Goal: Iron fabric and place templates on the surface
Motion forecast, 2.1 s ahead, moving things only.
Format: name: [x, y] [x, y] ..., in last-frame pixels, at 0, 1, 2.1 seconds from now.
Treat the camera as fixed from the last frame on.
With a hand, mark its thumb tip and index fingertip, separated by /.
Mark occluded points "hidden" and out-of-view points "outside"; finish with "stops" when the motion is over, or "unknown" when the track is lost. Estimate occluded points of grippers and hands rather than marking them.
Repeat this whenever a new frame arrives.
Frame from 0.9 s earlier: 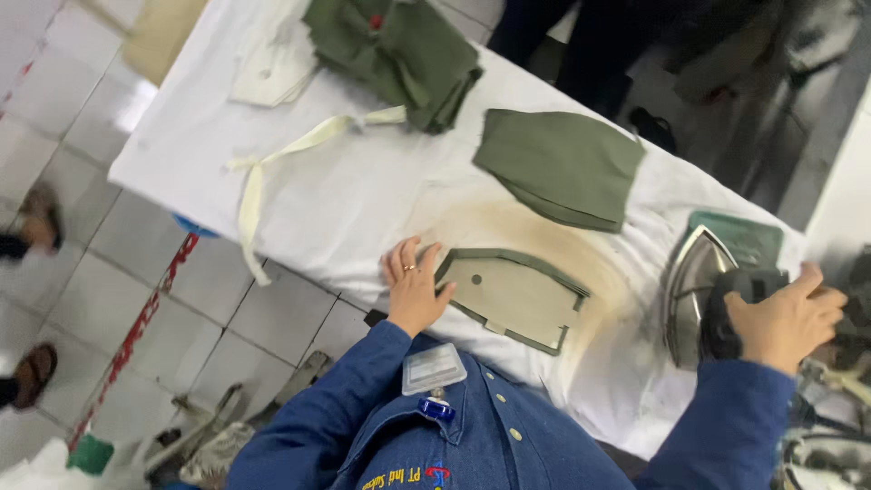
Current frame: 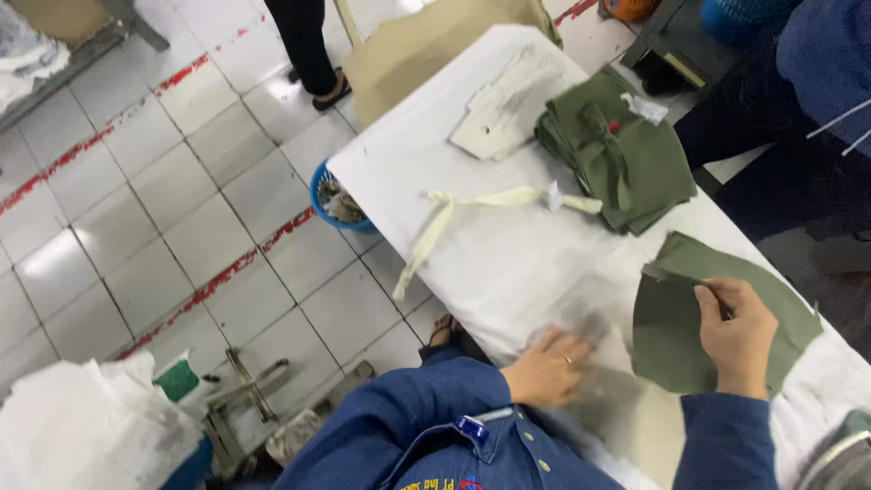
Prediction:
green fabric piece with red sticker: [676, 324] [465, 210] [473, 214]
beige cardboard template: [634, 415] [628, 393] [648, 411]
left hand: [578, 398]/[588, 373] [459, 150]/[461, 147] [453, 159]/[439, 125]
right hand: [701, 288]/[704, 279] [492, 259]/[506, 243] [673, 354]/[676, 336]

